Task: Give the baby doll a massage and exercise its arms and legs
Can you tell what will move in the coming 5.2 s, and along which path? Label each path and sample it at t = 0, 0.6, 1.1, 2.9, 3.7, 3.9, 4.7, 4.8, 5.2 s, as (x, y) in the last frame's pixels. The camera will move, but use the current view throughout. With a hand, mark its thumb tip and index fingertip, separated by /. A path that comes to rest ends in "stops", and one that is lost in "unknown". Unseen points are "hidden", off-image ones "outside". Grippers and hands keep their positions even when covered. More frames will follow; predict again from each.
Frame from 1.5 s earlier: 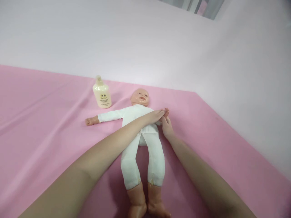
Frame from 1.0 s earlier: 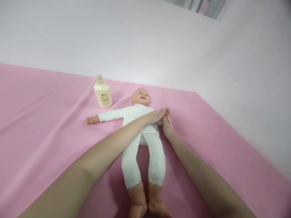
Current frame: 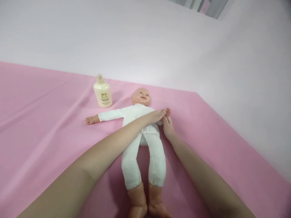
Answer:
baby doll in white suit: (141, 128) (140, 128) (139, 128) hidden (136, 123) (140, 126) stops
left hand: (168, 111)/(168, 116) (168, 113)/(168, 117) (166, 118)/(166, 114) unknown
right hand: (163, 115)/(160, 110) (157, 117)/(158, 110) (163, 113)/(158, 108) (164, 114)/(178, 106) (154, 118)/(161, 105) (150, 122)/(152, 109) (149, 124)/(146, 117) (149, 123)/(145, 120) (149, 123)/(145, 122)

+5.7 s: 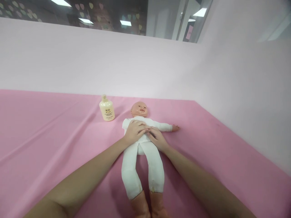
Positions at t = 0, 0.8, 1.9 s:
left hand: (147, 129)/(150, 129) (139, 124)/(143, 124) (98, 133)/(98, 127)
right hand: (148, 133)/(145, 133) (151, 130)/(151, 123) (159, 151)/(158, 140)

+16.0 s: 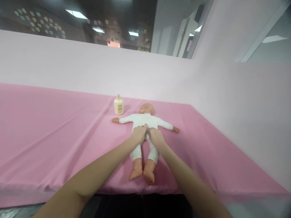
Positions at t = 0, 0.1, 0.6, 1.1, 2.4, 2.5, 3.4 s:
right hand: (152, 132)/(149, 133) (151, 130)/(149, 130) (150, 124)/(149, 124) (149, 120)/(152, 120) (149, 122)/(152, 124) (148, 121)/(151, 124) (148, 129)/(150, 129)

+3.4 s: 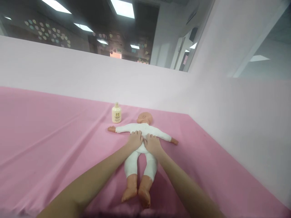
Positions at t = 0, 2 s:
left hand: (142, 136)/(140, 135) (146, 131)/(145, 132)
right hand: (145, 140)/(148, 139) (145, 131)/(146, 133)

